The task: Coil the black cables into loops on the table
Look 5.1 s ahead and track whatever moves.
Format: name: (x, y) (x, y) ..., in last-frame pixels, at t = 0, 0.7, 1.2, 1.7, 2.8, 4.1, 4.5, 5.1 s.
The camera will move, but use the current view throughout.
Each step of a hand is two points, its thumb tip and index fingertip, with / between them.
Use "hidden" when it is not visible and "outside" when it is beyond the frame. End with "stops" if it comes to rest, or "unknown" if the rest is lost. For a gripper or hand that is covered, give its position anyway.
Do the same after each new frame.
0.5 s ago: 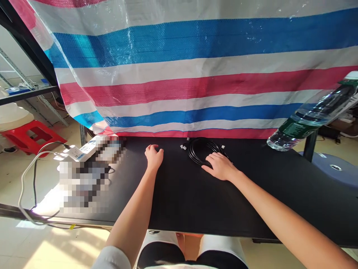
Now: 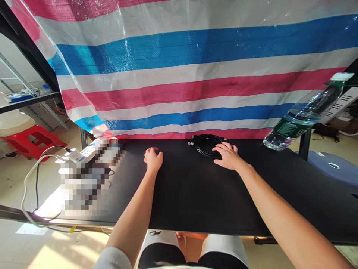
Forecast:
black cable: (209, 145) (211, 145) (211, 142) (210, 140) (198, 144) (195, 151) (196, 152) (196, 145)
left hand: (159, 153)/(159, 151) (160, 154)/(161, 153) (161, 154)/(162, 153) (184, 158)/(182, 150) (155, 143)/(159, 152) (158, 143)/(160, 149) (150, 142)/(154, 147) (134, 150)/(132, 152)
right hand: (213, 157)/(210, 151) (226, 147)/(227, 149) (220, 146)/(225, 148) (227, 145)/(228, 144) (226, 151)/(224, 145) (229, 153)/(225, 145) (235, 154)/(235, 152) unknown

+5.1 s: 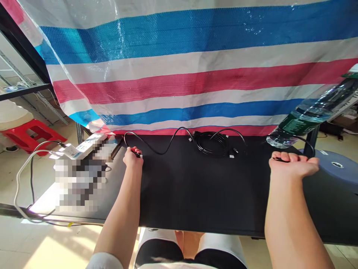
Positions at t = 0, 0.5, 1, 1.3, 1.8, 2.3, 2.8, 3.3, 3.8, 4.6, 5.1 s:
black cable: (196, 142) (196, 145) (195, 147) (197, 147) (205, 144) (202, 146) (188, 158) (197, 154) (194, 154) (192, 154) (187, 159)
left hand: (131, 146)/(129, 149) (140, 141)/(140, 144) (160, 143)/(159, 145) (159, 142)/(159, 146) (160, 139)/(161, 147) (160, 138)/(161, 146) (169, 139)/(173, 151) (174, 140)/(176, 150) (172, 140)/(172, 148) (186, 150)/(179, 159) (181, 147)/(172, 153)

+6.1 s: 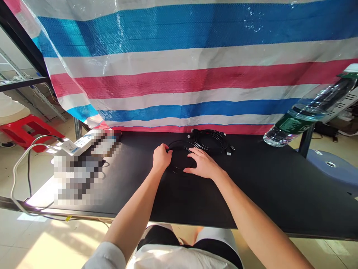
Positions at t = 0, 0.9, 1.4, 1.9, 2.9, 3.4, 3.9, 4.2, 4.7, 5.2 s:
black cable: (181, 155) (173, 146) (169, 139) stops
black cable: hidden hidden hidden (211, 140) (213, 134) (199, 139) (169, 134) (173, 134) (176, 134) (182, 137)
left hand: (170, 151)/(169, 149) (177, 159)/(180, 158) (169, 150)/(170, 145) (168, 152)/(167, 146) (193, 154)/(188, 144) (169, 134)/(167, 146) (124, 133)/(131, 143) (128, 130)/(135, 138) (133, 130)/(140, 135) (128, 130)/(132, 140)
right hand: (183, 170)/(184, 157) (187, 155)/(185, 151) (202, 145)/(200, 146) (231, 141)/(233, 143) (232, 135)/(229, 136) (229, 145)/(225, 144) (231, 149)/(228, 149) (237, 150)/(233, 150) (231, 145)/(227, 147) (251, 130)/(247, 140)

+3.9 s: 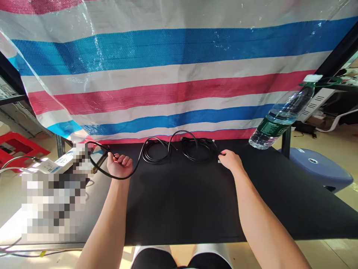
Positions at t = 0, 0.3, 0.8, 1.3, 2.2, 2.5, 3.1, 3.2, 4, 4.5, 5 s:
black cable: (157, 146) (161, 146) (164, 146) (169, 148) (175, 153) (171, 153) (176, 154) (180, 150) (179, 156) (178, 152) (166, 153)
left hand: (108, 149)/(115, 159) (112, 146)/(120, 153) (118, 145)/(125, 151) (112, 146)/(116, 156) (133, 148)/(135, 152) (139, 150)/(141, 156) (149, 154)/(152, 160) (150, 153)/(152, 160) (159, 156)/(158, 166) (171, 155)/(166, 167) (155, 153)/(148, 166)
right hand: (219, 157)/(216, 156) (224, 157)/(221, 157) (218, 152)/(215, 155) (233, 138)/(231, 147) (227, 142)/(218, 148) (192, 156)/(198, 155) (188, 155)/(201, 161) (195, 151)/(205, 158) (180, 160)/(191, 164) (186, 151)/(191, 163) (174, 160)/(177, 165)

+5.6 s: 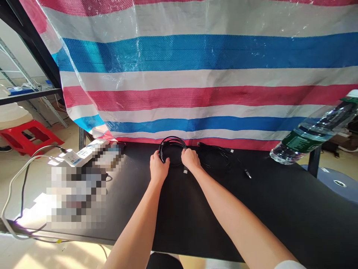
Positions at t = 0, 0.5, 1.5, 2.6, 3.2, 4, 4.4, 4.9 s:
black cable: (173, 149) (174, 153) (177, 155) stops
black cable: (217, 158) (217, 158) (236, 154) (218, 161) (214, 156) (209, 155) (219, 155) (225, 158)
left hand: (167, 158)/(160, 151) (174, 164)/(172, 159) (180, 164)/(171, 150) (174, 150)/(174, 153) (128, 144)/(132, 156) (161, 140)/(160, 160) (174, 148)/(172, 154) (170, 146)/(170, 164)
right hand: (183, 150)/(184, 155) (212, 152)/(212, 152) (236, 150)/(228, 154) (245, 165)/(246, 162) (308, 166)/(290, 174) (224, 153)/(223, 163) (229, 154)/(233, 166) (233, 149)/(233, 160)

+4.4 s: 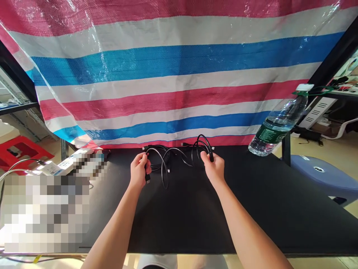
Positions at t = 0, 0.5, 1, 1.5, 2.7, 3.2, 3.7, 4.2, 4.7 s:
black cable: (179, 153) (184, 155) (183, 161) (174, 162) (160, 161) (154, 154) stops
left hand: (149, 151)/(148, 157) (145, 149)/(145, 167) (161, 154)/(163, 163) (169, 160)/(163, 167) (150, 151)/(144, 165) (151, 159)/(144, 151) (161, 168)/(162, 164) (163, 167)/(165, 165) (160, 166)/(162, 167)
right hand: (198, 152)/(206, 163) (202, 147)/(205, 157) (182, 164)/(194, 171) (179, 164)/(187, 171) (171, 164)/(174, 168) (166, 157)/(166, 158) unknown

